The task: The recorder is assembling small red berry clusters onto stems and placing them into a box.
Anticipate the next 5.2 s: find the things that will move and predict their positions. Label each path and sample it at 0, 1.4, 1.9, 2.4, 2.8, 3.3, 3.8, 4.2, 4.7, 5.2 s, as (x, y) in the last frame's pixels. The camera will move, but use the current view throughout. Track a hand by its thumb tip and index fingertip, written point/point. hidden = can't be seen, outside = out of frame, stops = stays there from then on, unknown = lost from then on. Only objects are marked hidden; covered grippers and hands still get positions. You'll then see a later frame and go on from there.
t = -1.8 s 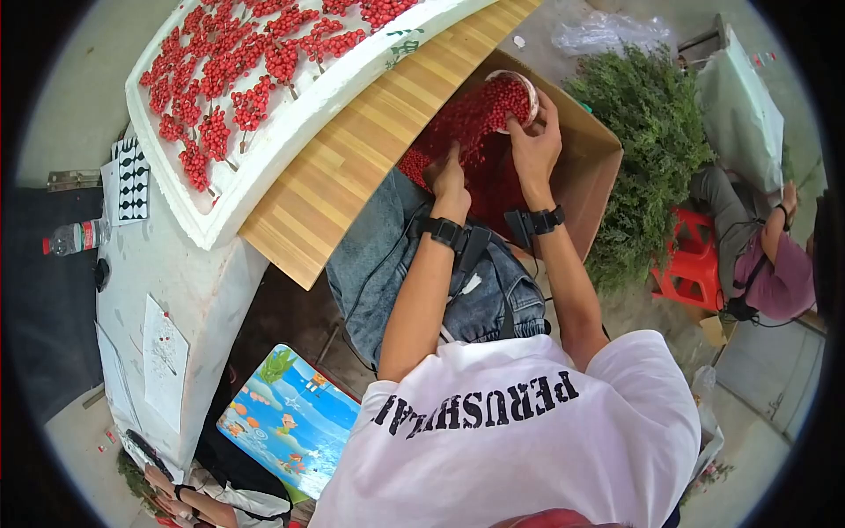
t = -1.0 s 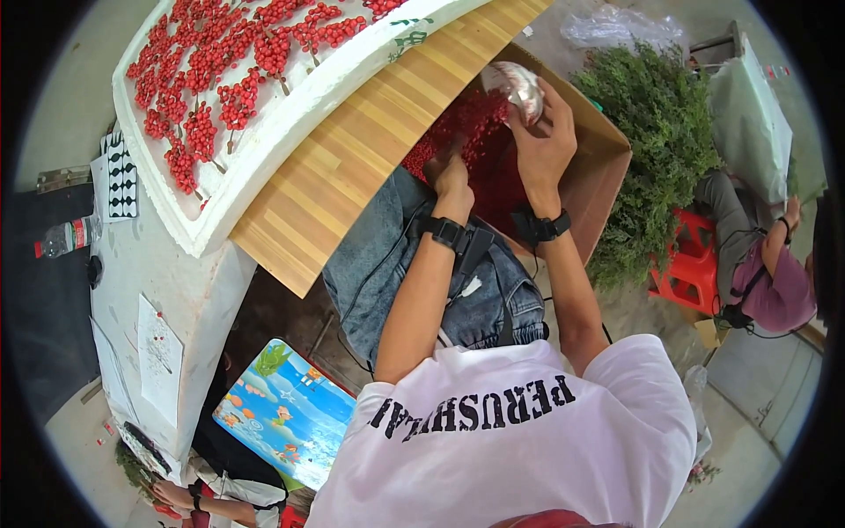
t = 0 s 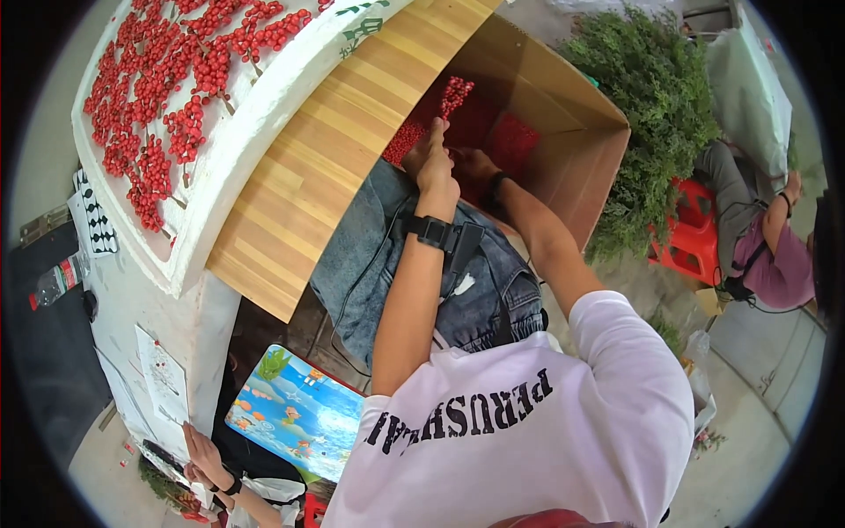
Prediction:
small white plastic cup: hidden (442, 136) (443, 167) stops
red berry sprig: (454, 96) (406, 126) (429, 115) (420, 113) (416, 131) (423, 123) (428, 119) (500, 49) hidden hidden
left hand: (439, 119)/(445, 127) (399, 150)/(406, 156) (418, 141)/(424, 143) (419, 137)/(428, 138) (413, 146)/(423, 155) (423, 147)/(430, 159) (433, 149)/(440, 156) (439, 143)/(443, 152) (411, 140)/(414, 146) (391, 144)/(406, 155)
right hand: (454, 163)/(448, 152) (449, 144)/(461, 126) (451, 160)/(454, 149) (447, 155)/(449, 144) (429, 168)/(434, 159) (435, 168)/(437, 158) (451, 158)/(453, 149) (530, 99)/(528, 93) unknown

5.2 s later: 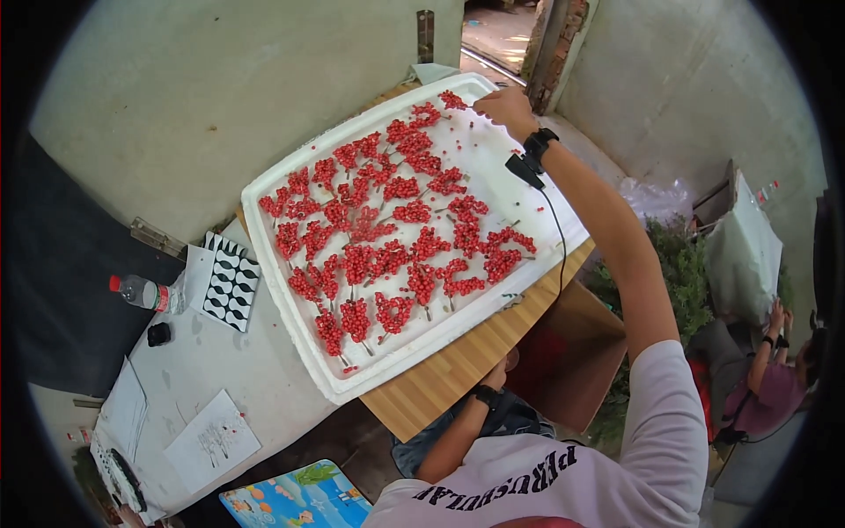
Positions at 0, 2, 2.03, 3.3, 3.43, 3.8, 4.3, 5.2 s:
small white plastic cup: (509, 354) (509, 354) (509, 354) (509, 354) (508, 351) (505, 353) (550, 321) hidden
forked berry stem: hidden hidden hidden (458, 416) (507, 387) (566, 351) (562, 325) (536, 326)
left hand: (496, 342)/(503, 351) outside outside (464, 436)/(454, 429) (508, 412)/(502, 406) (555, 368)/(554, 359) (555, 340)/(556, 340) (531, 343)/(531, 342)
right hand: (475, 105)/(480, 110) (510, 521)/(493, 501) (509, 510)/(494, 492) (520, 355)/(529, 345) (519, 349)/(527, 339) (512, 345)/(515, 338) (556, 331)/(557, 322) (521, 364)/(518, 362)

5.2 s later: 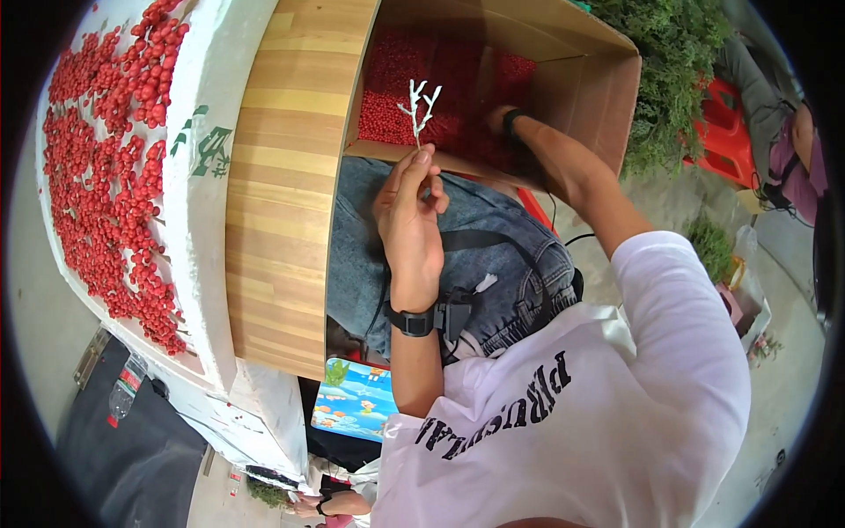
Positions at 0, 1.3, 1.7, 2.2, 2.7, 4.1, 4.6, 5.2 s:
small white plastic cup: hidden (436, 126) (454, 69) (429, 137) (445, 92) (433, 131) (445, 118) (437, 76)
forked berry stem: (419, 110) (381, 135) (398, 170) (402, 171) (401, 153) (398, 131) (393, 152) (393, 129)
left hand: (422, 158)/(428, 147) (399, 179)/(404, 166) (415, 205)/(418, 202) (425, 188)/(427, 184) (421, 182)/(422, 185) (414, 150)/(414, 151) (413, 169)/(414, 169) (410, 160)/(409, 161)
right hand: (484, 124)/(480, 119) (450, 120)/(434, 109) (484, 88)/(453, 47) (482, 134)/(464, 87) (471, 89)/(473, 52) (436, 139)/(421, 125) (463, 131)/(464, 84) (442, 86)/(463, 53)

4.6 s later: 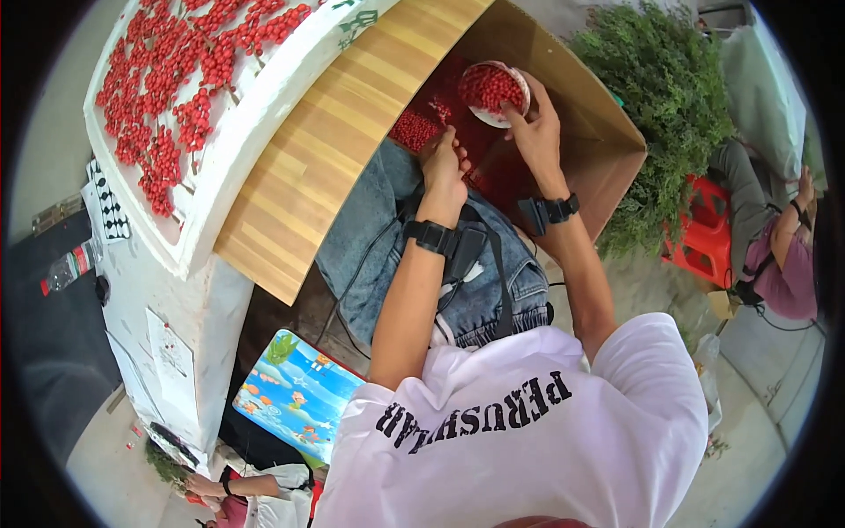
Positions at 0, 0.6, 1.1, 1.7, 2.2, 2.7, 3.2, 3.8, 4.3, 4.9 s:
small white plastic cup: (495, 94) (493, 76) (498, 89) (504, 106) (485, 90) (513, 74) (503, 85) (488, 101) (485, 86) (465, 76)
forked berry stem: (441, 111) (447, 96) (447, 110) (439, 112) (457, 123) (466, 86) (442, 92) (441, 104) (445, 122) (445, 99)
left hand: (451, 130)/(451, 132) (451, 124)/(448, 126) (449, 112)/(446, 115) (464, 131)/(461, 134) (467, 142)/(461, 138) (483, 113)/(475, 116) (462, 110)/(456, 115) (463, 127)/(457, 130) (458, 138)/(455, 139) (465, 123)/(458, 126)
right hand: (505, 109)/(516, 78) (492, 86)/(517, 68) (469, 133)/(464, 123) (516, 122)/(518, 98) (493, 114)/(516, 81) (516, 86)/(533, 73) (467, 125)/(462, 113) (497, 115)/(499, 94) (489, 109)/(517, 74) (463, 79)/(475, 60)

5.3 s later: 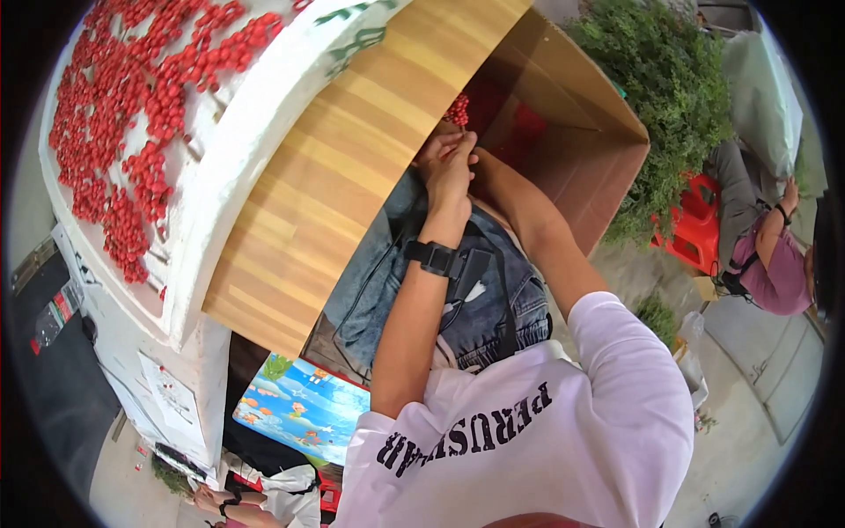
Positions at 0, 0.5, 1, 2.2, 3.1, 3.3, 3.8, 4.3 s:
small white plastic cup: (488, 92) (510, 121) (532, 121) hidden hidden hidden hidden hidden
forked berry stem: (458, 111) (471, 104) (477, 114) (475, 99) (461, 119) (468, 124) hidden hidden
left hand: (474, 135)/(464, 136) (477, 148)/(473, 147) (474, 169)/(474, 166) (494, 155)/(494, 150) (478, 175)/(488, 173) (484, 187)/(494, 188) (475, 187)/(486, 183) (452, 164)/(466, 160)
right hand: (440, 107)/(435, 97) (527, 119)/(518, 102) (542, 141)/(565, 114) (490, 148)/(495, 135) (490, 208)/(499, 195) (497, 221)/(504, 209) unknown

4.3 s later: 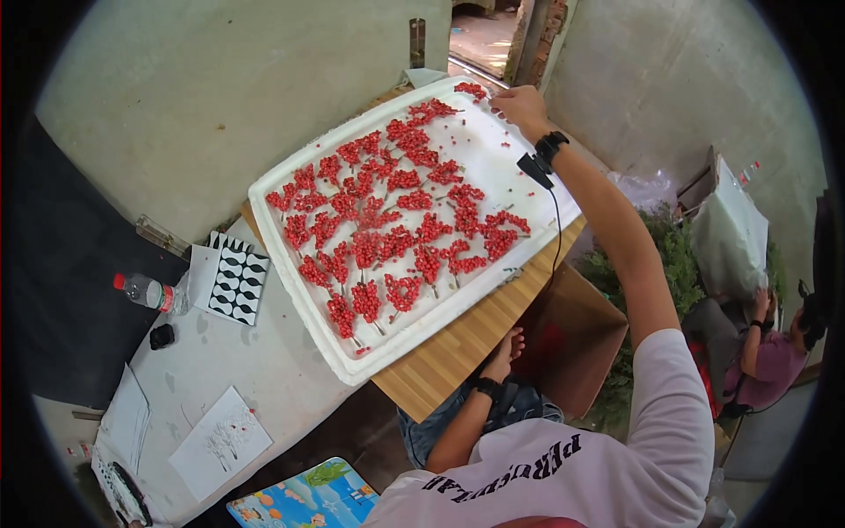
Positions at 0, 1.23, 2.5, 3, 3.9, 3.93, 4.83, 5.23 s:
small white plastic cup: hidden hidden (513, 357) (513, 357) (510, 334) (515, 329) (493, 317) (552, 301)
forked berry stem: (471, 91) (455, 105) (455, 105) hidden hidden hidden hidden hidden
white branched stem: hidden hidden (250, 480) (258, 460) (548, 309) (548, 307) (526, 296) (529, 302)
left hand: (514, 331)/(520, 331) (531, 346)/(532, 354) (261, 491)/(255, 490) (280, 480)/(272, 478) (547, 325)/(546, 327) (547, 323)/(546, 325) (524, 312)/(524, 313) (530, 317)/(530, 317)
right hand: (494, 100)/(497, 105) (538, 106)/(535, 123) (543, 375)/(543, 364) (538, 350)/(536, 344) (514, 334)/(514, 337) (520, 329)/(519, 331) (497, 320)/(490, 306) (554, 313)/(556, 298)

